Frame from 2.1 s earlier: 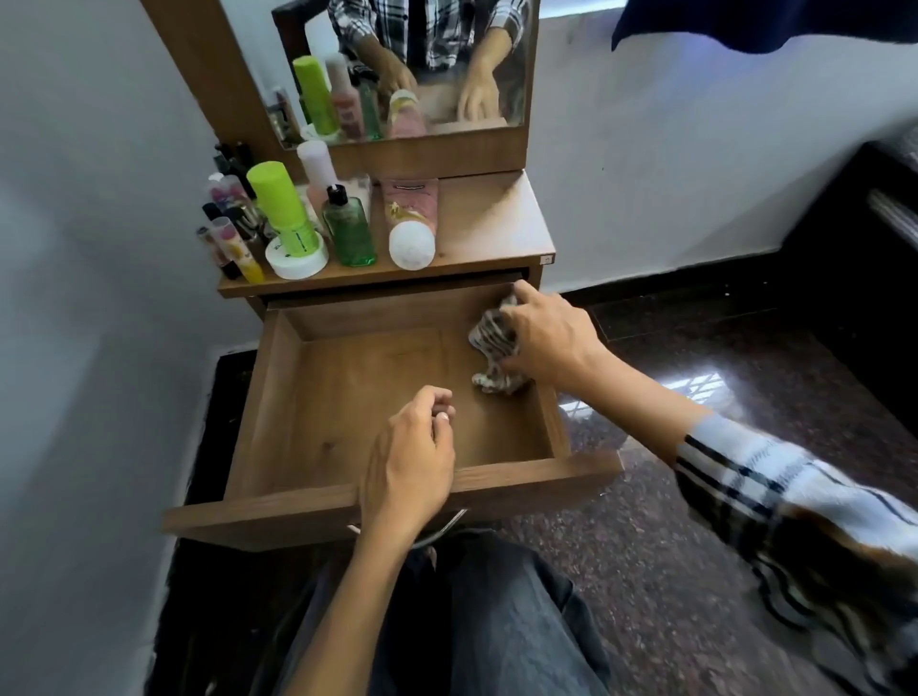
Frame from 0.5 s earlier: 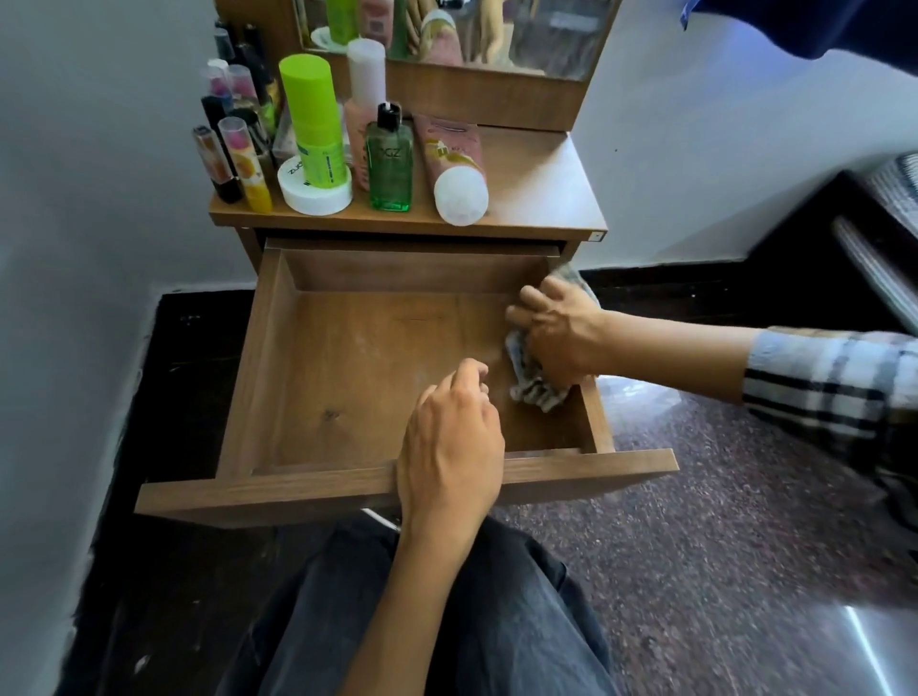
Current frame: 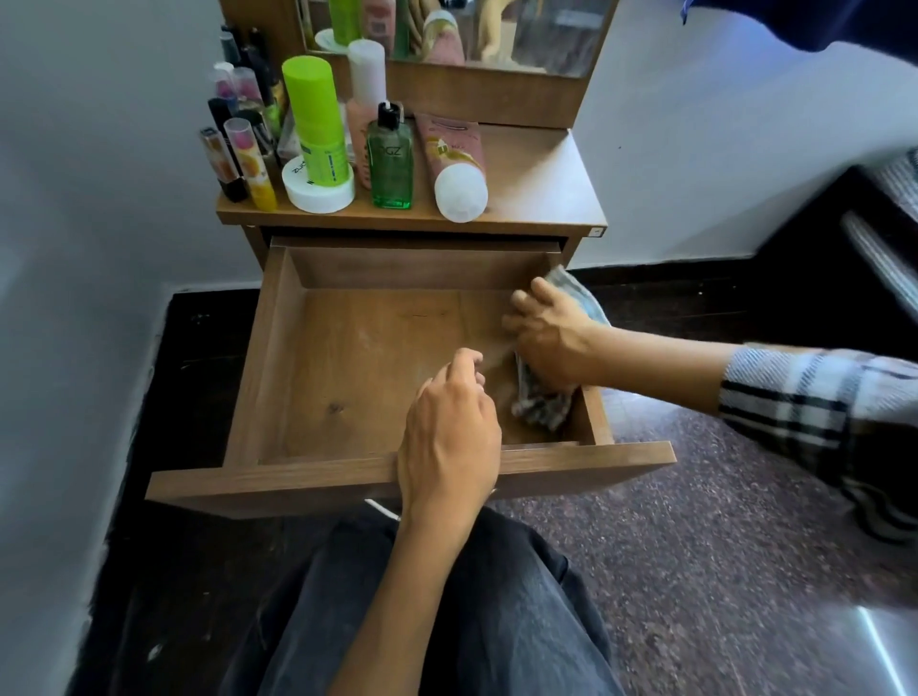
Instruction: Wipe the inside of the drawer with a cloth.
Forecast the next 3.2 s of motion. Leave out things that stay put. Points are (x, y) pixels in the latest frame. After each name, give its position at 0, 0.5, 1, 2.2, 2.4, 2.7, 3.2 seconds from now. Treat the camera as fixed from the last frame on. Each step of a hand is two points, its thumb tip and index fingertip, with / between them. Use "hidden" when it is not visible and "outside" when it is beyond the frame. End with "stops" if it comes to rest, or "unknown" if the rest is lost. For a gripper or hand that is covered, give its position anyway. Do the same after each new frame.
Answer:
grey and white checked cloth: (549, 359) (544, 344) (520, 277) (443, 298) (401, 297) (334, 299) (513, 326)
left hand: (473, 377)/(479, 347) (466, 377)/(472, 348) (355, 359)/(353, 325) (317, 379)/(314, 333) (318, 391)/(323, 353) unknown
right hand: (524, 369)/(520, 348) (519, 358)/(516, 339) (485, 309)/(492, 299) (448, 311)/(438, 287) (402, 317)/(397, 296) (335, 326)/(327, 305) (496, 318)/(521, 292)

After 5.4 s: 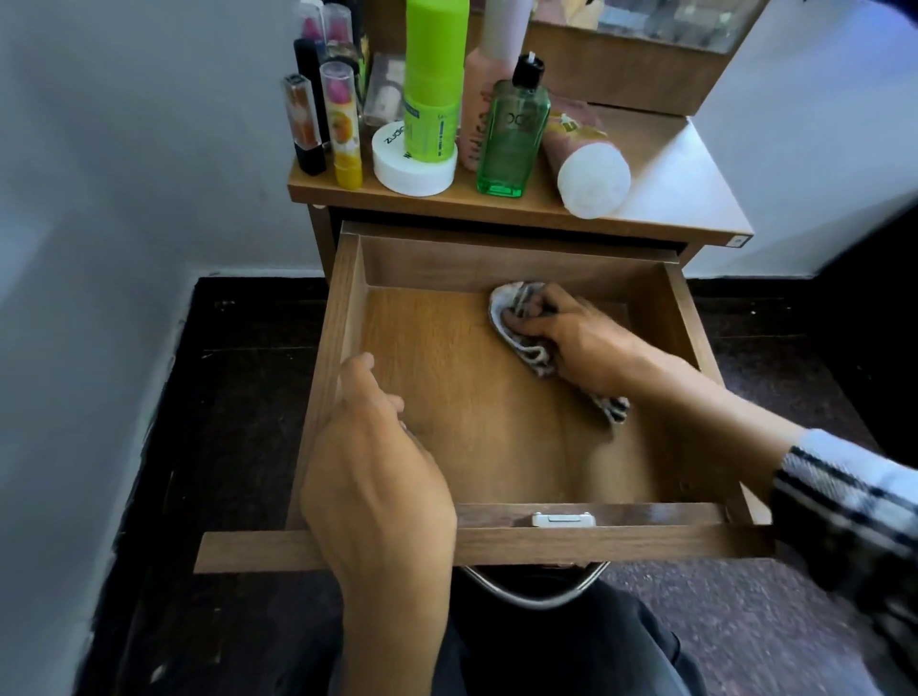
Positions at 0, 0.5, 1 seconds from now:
grey and white checked cloth: (534, 333) (438, 326) (418, 327)
right hand: (538, 344)/(494, 316) (440, 341)/(402, 293) (422, 336)/(396, 296)

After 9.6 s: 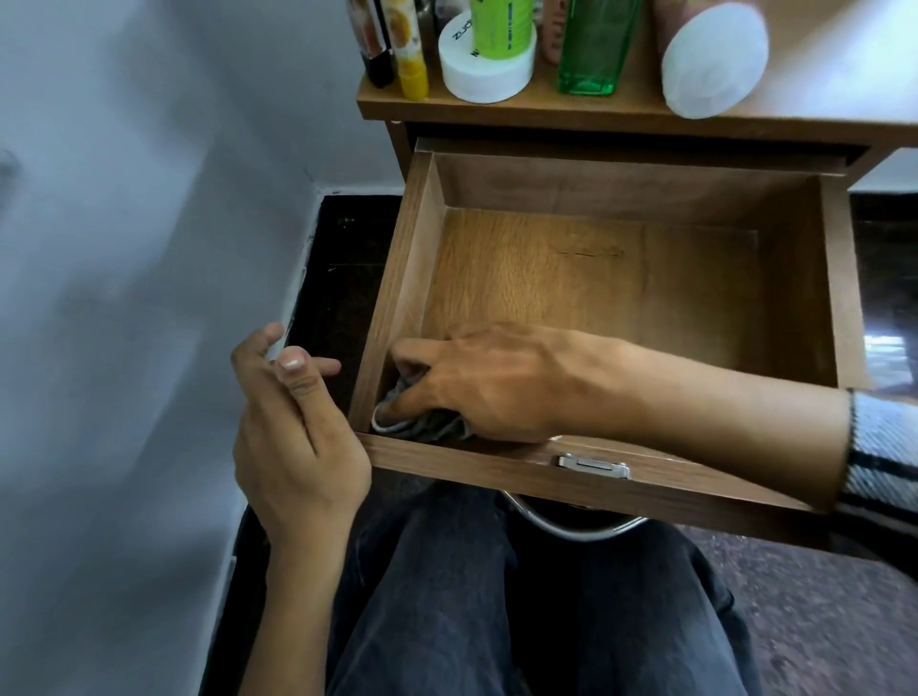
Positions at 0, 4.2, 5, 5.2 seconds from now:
grey and white checked cloth: (423, 416) (809, 487) (774, 488) (851, 493)
right hand: (421, 397)/(350, 414) (708, 451)/(727, 477) (686, 433)/(665, 469) (737, 444)/(742, 477)

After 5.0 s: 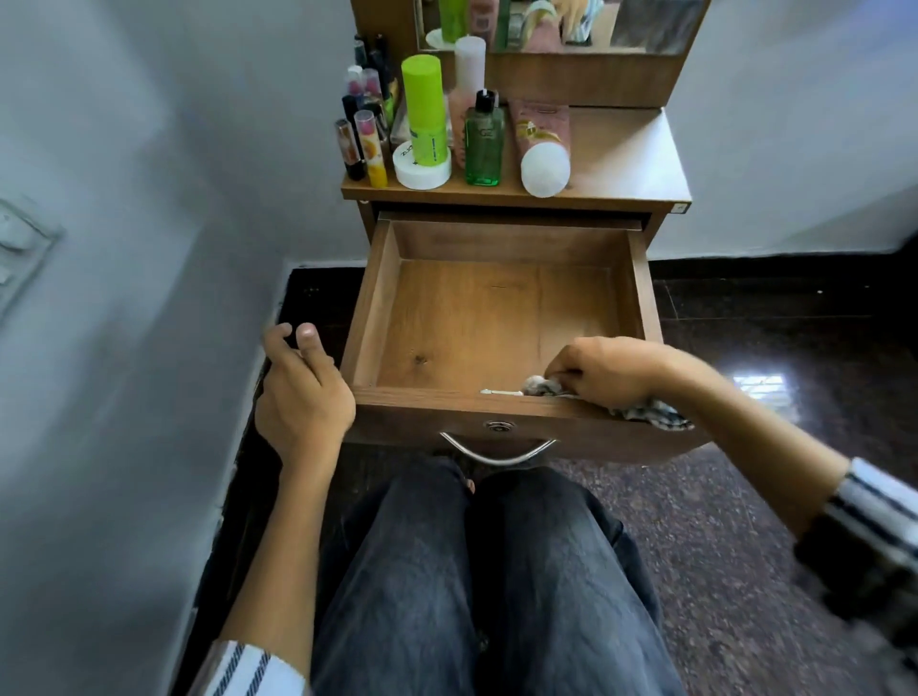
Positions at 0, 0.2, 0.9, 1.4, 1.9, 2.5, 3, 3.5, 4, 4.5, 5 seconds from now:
grey and white checked cloth: (610, 399) (652, 397) (474, 382) (476, 384) (499, 390) (424, 367) (661, 376) (654, 433) (570, 406) (568, 335) (536, 397)
left hand: (297, 326)/(285, 330) (300, 326)/(284, 331) (270, 319)/(309, 320) (303, 325)/(329, 341) (303, 329)/(327, 328) (334, 340)/(338, 360) (344, 347)/(348, 360) (348, 348)/(348, 365) (345, 345)/(348, 358) (425, 324)/(447, 336) (490, 363)/(508, 375)
right hand: (557, 372)/(550, 401) (588, 377)/(598, 403) (417, 367)/(420, 354) (454, 393)/(444, 378) (411, 377)/(420, 357) (403, 402)/(420, 385) (652, 362)/(651, 378) (591, 370)/(612, 379) (509, 366)/(542, 396) (643, 269)/(538, 292) (584, 343)/(507, 345)

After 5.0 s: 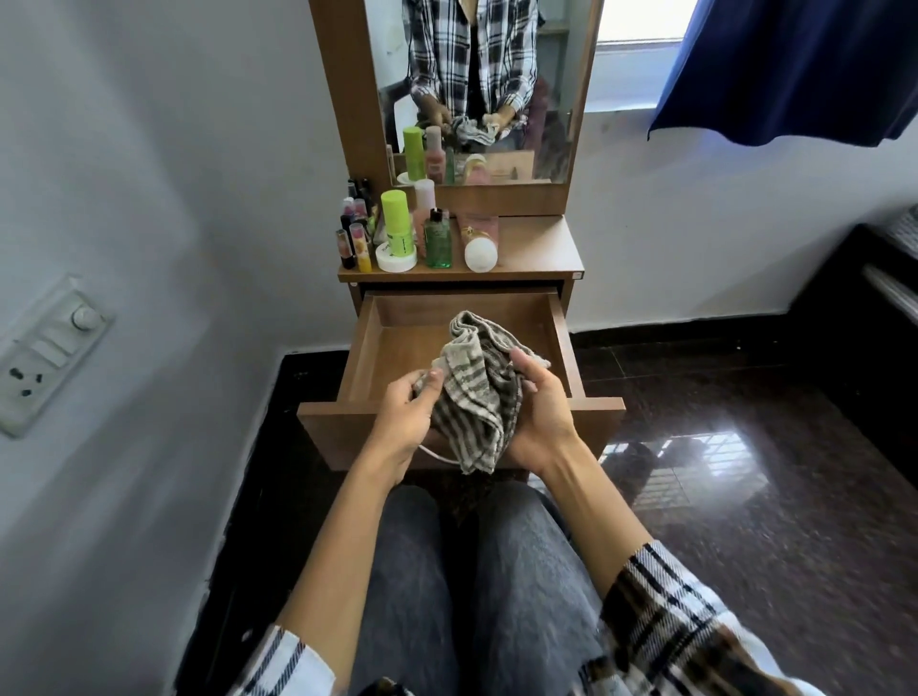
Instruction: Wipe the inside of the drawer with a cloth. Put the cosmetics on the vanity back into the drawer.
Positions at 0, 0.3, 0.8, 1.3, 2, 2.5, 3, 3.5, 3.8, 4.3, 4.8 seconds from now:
grey and white checked cloth: (478, 390) (472, 405) (465, 391) (464, 415) (578, 256) (545, 234) (541, 223) (540, 218) stops
left hand: (445, 369)/(458, 379) (439, 366)/(457, 370) (416, 368)/(425, 351) (414, 379)/(416, 370) (556, 290)/(553, 291) (533, 255)/(521, 263) (542, 255)/(539, 223) (543, 243)/(538, 222) (539, 253)/(538, 225) (515, 237)/(521, 224) (474, 254)/(470, 227)
right hand: (503, 350)/(455, 356) (479, 365)/(466, 361) (537, 362)/(496, 364) (507, 387)/(491, 377) (587, 203)/(561, 200) (538, 203)/(528, 203) (551, 261)/(545, 230) (545, 246)/(549, 227) (557, 231)/(554, 237) (543, 227)/(558, 227) (491, 257)/(490, 226)

